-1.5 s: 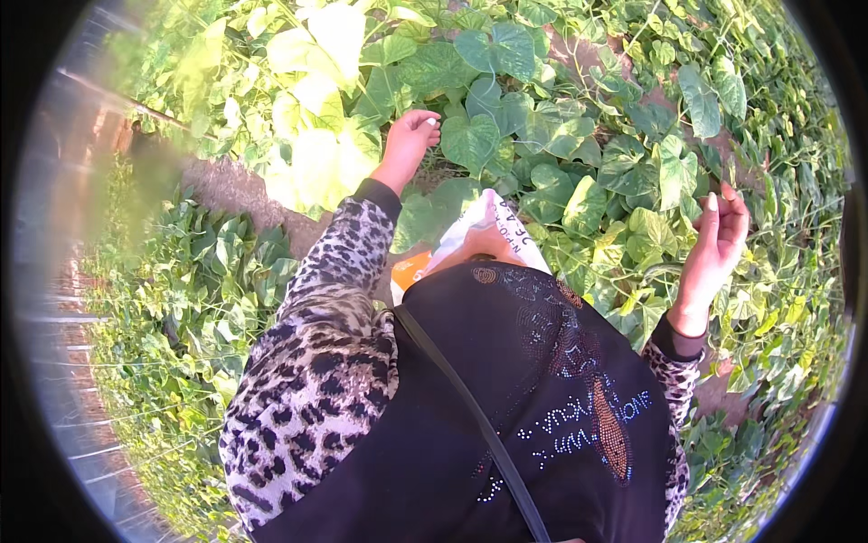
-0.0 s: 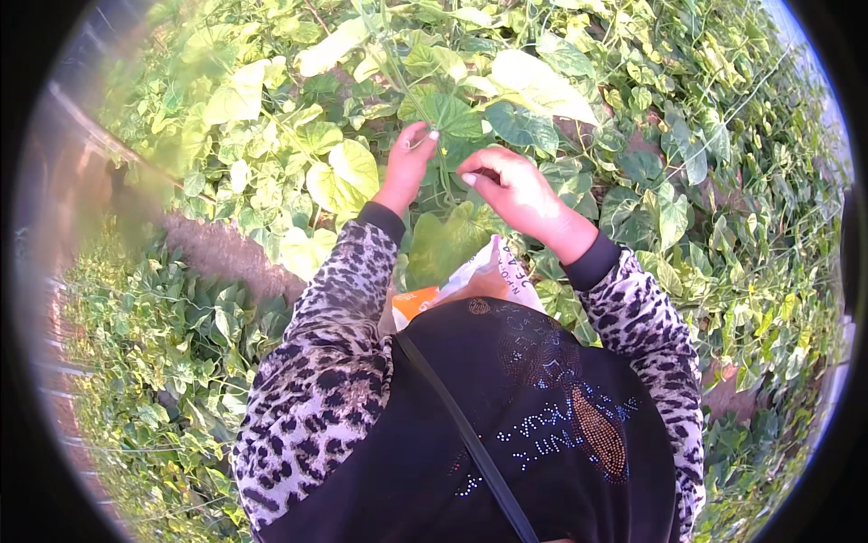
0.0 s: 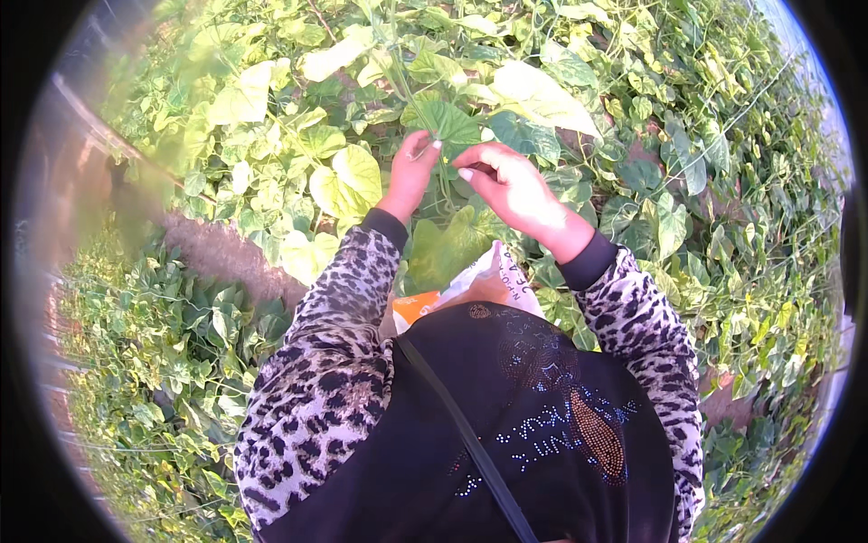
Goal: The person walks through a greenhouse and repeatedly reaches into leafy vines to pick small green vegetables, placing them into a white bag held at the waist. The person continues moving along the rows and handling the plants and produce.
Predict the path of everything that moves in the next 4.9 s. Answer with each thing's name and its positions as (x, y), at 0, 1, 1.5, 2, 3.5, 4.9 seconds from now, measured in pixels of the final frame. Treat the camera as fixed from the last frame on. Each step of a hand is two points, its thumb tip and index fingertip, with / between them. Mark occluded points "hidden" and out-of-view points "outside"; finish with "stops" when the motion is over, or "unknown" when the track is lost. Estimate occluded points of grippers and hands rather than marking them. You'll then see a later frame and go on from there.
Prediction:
tall leafy cucumber vine: (437, 141) (364, 66) (373, 33) (378, 21) (399, 16) (520, 154)
left hand: (438, 146)/(431, 133) (358, 65)/(357, 59) (368, 42)/(372, 43) outside unknown
right hand: (470, 174)/(464, 164) (371, 56)/(363, 58) (387, 39)/(380, 34) (395, 33)/(387, 33) (429, 68)/(431, 60) (533, 183)/(542, 183)

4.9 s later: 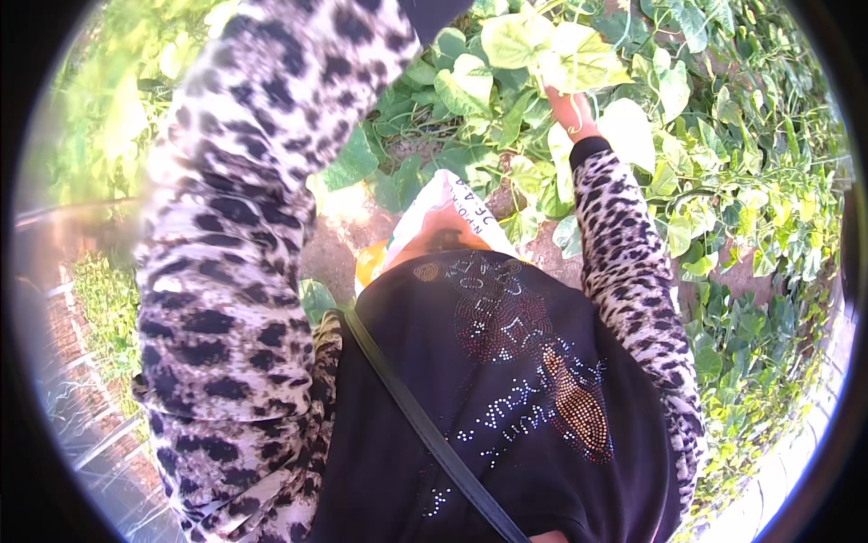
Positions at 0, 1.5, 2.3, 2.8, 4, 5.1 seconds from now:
short leafy cucumber vine: hidden (607, 105) (590, 62) (683, 116) (649, 134) (658, 126)
pale support twine: hidden (732, 109) (686, 67) (684, 122) (710, 74) (758, 106)
right hand: (546, 82)/(553, 78) (705, 156)/(713, 143) (723, 46)/(718, 24) (663, 152)/(652, 149) (665, 148)/(677, 128) (742, 156)/(757, 124)

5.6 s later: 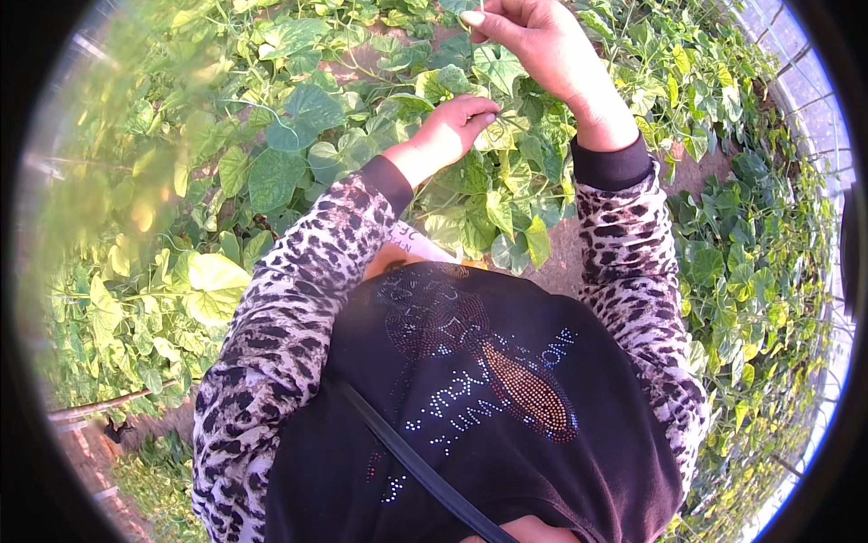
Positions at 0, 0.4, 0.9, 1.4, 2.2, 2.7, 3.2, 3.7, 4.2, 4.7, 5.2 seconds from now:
short leafy cucumber vine: (494, 119) (465, 102) (449, 99) (457, 101) (443, 129) (427, 133) (421, 125) (509, 65) hidden hidden hidden
cucumber vine with large yellowish leaves: hidden hidden hidden hidden hidden hidden hidden hidden (165, 305) (105, 312) (93, 341)
pale support twine: (481, 41) (516, 29) (449, 42) (457, 37) (367, 62) (367, 62) (367, 62) hidden hidden hidden hidden
left hand: (490, 119)/(494, 110) (459, 102)/(462, 92) (457, 104)/(465, 101) (454, 110)/(456, 108) (423, 118)/(423, 101) (409, 140)/(407, 115) (406, 129)/(407, 122) (459, 118)/(460, 89) (224, 246)/(220, 237) (128, 302)/(120, 290) (95, 325)/(89, 332)
right hand: (474, 20)/(478, 26) (514, 22)/(521, 32) (451, 92)/(456, 83) (467, 90)/(469, 82) (475, 153)/(468, 152) (456, 151)/(450, 153) (446, 123)/(445, 120) (521, 72)/(528, 73) (471, 205)/(472, 204) (287, 270)/(291, 265) (250, 298)/(254, 296)

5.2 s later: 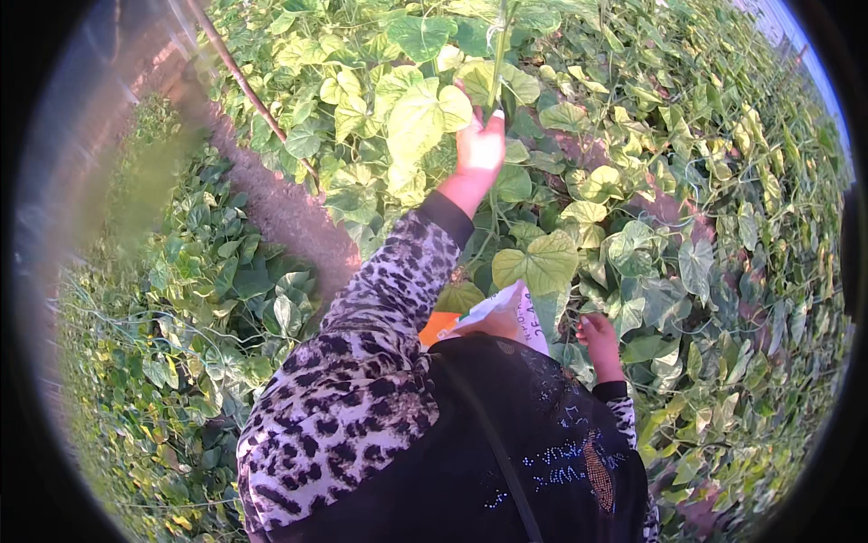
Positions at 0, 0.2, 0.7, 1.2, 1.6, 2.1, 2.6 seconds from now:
cucumber vine with large yellowish leaves: (491, 115) (501, 109) (533, 103) (554, 25) (581, 8) (594, 19) (615, 47)
left hand: (498, 111)/(460, 86) (502, 70)/(475, 48) (524, 49)/(529, 47) outside outside unknown
right hand: (585, 320)/(582, 318) (583, 314)/(580, 311) (605, 161)/(601, 153) (572, 39)/(552, 42) (581, 49)/(568, 44) (587, 82)/(583, 94) (606, 98)/(606, 99)

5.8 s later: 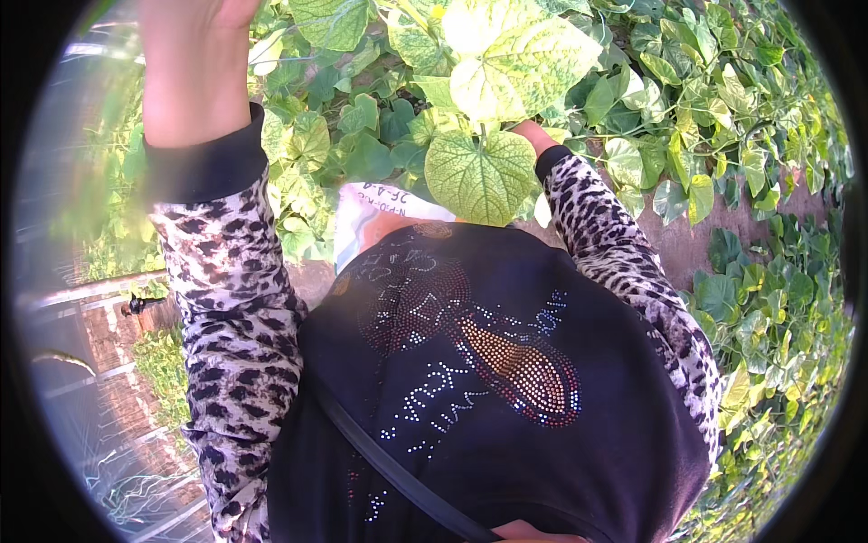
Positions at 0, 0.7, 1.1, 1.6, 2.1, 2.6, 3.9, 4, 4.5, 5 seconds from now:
cucumber vine with large yellowish leaves: (468, 81) (438, 112) (389, 97) (374, 93) (366, 84) (362, 83) hidden hidden hidden hidden
small dark green cucumber: hidden hidden hidden (473, 120) (464, 108) (467, 94) hidden hidden hidden hidden
leafy cucumber vine shoot: hidden hidden hidden hidden hidden hidden (518, 10) (531, 15) (552, 39) (539, 46)
curly light blue twine: hidden hidden hidden hidden hidden hidden (325, 7) (325, 7) (325, 7) outside
right hand: (510, 137)/(513, 139) (498, 131)/(478, 107) (484, 127)/(458, 111) (488, 112)/(467, 104) (468, 115)/(455, 98) (477, 106)/(468, 88) (602, 5)/(604, 6) (581, 9)/(588, 9) (574, 39)/(576, 43) outside

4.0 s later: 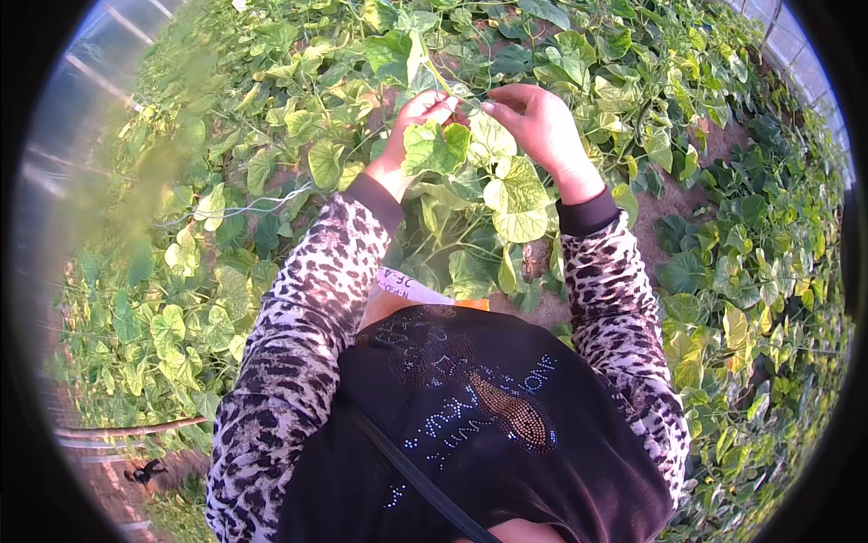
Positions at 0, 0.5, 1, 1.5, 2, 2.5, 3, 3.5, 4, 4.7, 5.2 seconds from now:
leafy cucumber vine shoot: (454, 122) (476, 138) (465, 149) (457, 162) (458, 164) (460, 171) (443, 166) (445, 164) (483, 167) (511, 175) (521, 198)
curly light blue twine: (258, 206) (258, 206) (404, 67) (405, 84) (401, 87) (525, 59) (360, 150) stops
thin support string: hidden hidden hidden hidden hidden hidden hidden (468, 29) (517, 94) (510, 111) (519, 115)
left hand: (454, 100)/(461, 104) (475, 119)/(479, 125) (468, 139)/(471, 141) (462, 152)/(465, 153) (458, 160)/(460, 163) (459, 161)/(463, 163) (441, 153)/(446, 156) (445, 153)/(451, 155) (478, 152)/(481, 153) (509, 155)/(507, 153) (518, 186)/(520, 182)
right hand: (499, 103)/(503, 99) (496, 132)/(497, 134) (544, 55)/(544, 41) (492, 102)/(492, 99) (510, 65)/(512, 57) (529, 126)/(498, 93) (532, 133)/(535, 120) (471, 21)/(462, 16) (490, 152)/(486, 143) (518, 193)/(515, 188) (522, 198)/(520, 192)

